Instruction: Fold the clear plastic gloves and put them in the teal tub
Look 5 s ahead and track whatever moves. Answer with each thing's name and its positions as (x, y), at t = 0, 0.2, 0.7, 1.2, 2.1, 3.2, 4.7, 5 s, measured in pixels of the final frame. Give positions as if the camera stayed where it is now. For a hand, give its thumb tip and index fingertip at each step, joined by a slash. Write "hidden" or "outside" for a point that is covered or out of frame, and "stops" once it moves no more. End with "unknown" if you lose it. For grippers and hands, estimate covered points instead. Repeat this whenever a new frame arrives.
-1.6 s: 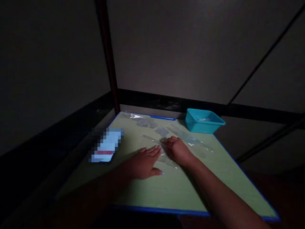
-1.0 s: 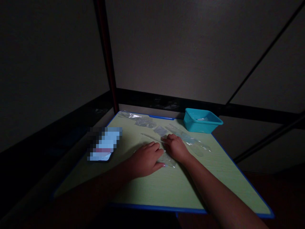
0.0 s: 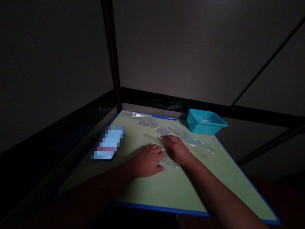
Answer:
left hand: (164, 169)/(163, 159) (164, 171)/(163, 159) (170, 180)/(165, 164) (173, 185)/(168, 158) (160, 153)/(153, 151) (164, 179)/(158, 152) (165, 180)/(158, 153) (164, 179)/(156, 153)
right hand: (167, 148)/(160, 139) (168, 149)/(159, 138) (169, 150)/(159, 139) (167, 150)/(159, 138) (166, 147)/(160, 136) (165, 152)/(157, 141) (162, 153)/(153, 143) (163, 155)/(153, 145)

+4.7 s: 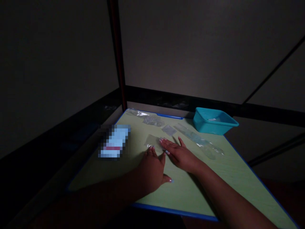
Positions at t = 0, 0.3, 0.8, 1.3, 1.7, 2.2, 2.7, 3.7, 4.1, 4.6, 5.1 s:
left hand: (171, 181)/(163, 152) (170, 180)/(161, 153) (170, 180)/(162, 152) (171, 181)/(162, 152) (170, 181)/(162, 151) (170, 180)/(162, 152) (170, 181)/(162, 152) (158, 143)/(158, 135) (157, 144)/(160, 136) (157, 146)/(158, 136) (158, 146)/(158, 135)
right hand: (168, 153)/(158, 142) (169, 155)/(158, 144) (167, 153)/(158, 142) (169, 155)/(158, 145) (171, 154)/(158, 145) (170, 155)/(158, 145) (170, 154)/(158, 144) (174, 159)/(156, 148) (174, 159)/(156, 147) (174, 160)/(161, 146) (164, 155)/(162, 139)

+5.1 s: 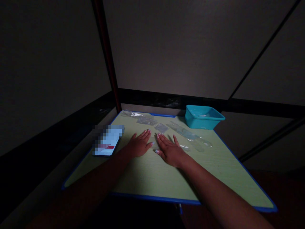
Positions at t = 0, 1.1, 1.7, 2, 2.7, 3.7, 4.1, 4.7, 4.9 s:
left hand: (152, 144)/(152, 134) (157, 145)/(153, 135) (157, 146)/(156, 136) (151, 141)/(144, 131) (149, 138)/(140, 129) (147, 137)/(142, 130) (147, 141)/(145, 139) (148, 143)/(145, 141) (150, 139)/(147, 140)
right hand: (156, 151)/(155, 136) (155, 151)/(158, 137) (154, 152)/(158, 137) (155, 151)/(158, 137) (154, 152)/(158, 137) (154, 153)/(158, 137) (153, 157)/(155, 139) (153, 158)/(155, 140) (156, 151)/(154, 140)

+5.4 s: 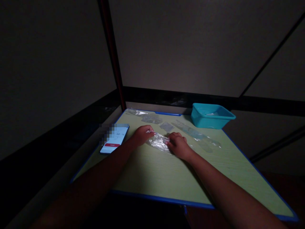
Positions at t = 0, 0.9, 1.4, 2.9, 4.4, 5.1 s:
clear plastic glove: (161, 142) (175, 138) (176, 142) (170, 149) stops
left hand: (155, 133)/(152, 135) (141, 119)/(145, 121) (145, 115)/(151, 124) (168, 154)/(172, 141) (165, 154)/(166, 139) (164, 153)/(165, 139)
right hand: (167, 142)/(167, 141) (176, 136)/(183, 139) (176, 140)/(180, 141) (173, 146)/(174, 145) (172, 146)/(174, 145) (173, 144)/(178, 145)

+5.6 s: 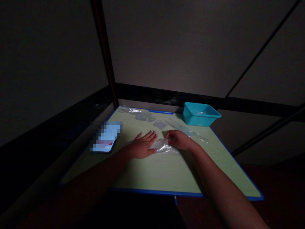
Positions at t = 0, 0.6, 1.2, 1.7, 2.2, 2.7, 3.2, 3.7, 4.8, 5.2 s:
clear plastic glove: (161, 146) (161, 145) (158, 144) (153, 146) (151, 146) (150, 146) (150, 145) (156, 146) stops
right hand: (168, 142)/(166, 140) (172, 139)/(174, 140) (168, 133)/(169, 133) (164, 139)/(166, 142) (161, 141)/(163, 145) (161, 143)/(163, 146) (160, 149)/(159, 145) (165, 139)/(164, 140) (160, 142)/(161, 142) (166, 139)/(169, 143)

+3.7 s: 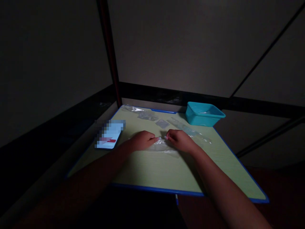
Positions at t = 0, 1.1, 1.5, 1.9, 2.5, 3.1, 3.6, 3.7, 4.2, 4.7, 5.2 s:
left hand: (159, 139)/(151, 145) (159, 150)/(150, 147) (158, 149)/(149, 145) (159, 146)/(150, 143) (160, 153)/(159, 147) (160, 144)/(156, 145) (159, 145)/(156, 142) stops
right hand: (168, 138)/(166, 139) (163, 141)/(163, 141) (169, 138)/(171, 142) (170, 135)/(175, 139) (166, 135)/(169, 138) (166, 142)/(165, 141) (167, 134)/(169, 135) (166, 136)/(167, 134) (170, 128)/(168, 134) (165, 130)/(164, 138) (164, 137)/(166, 138)

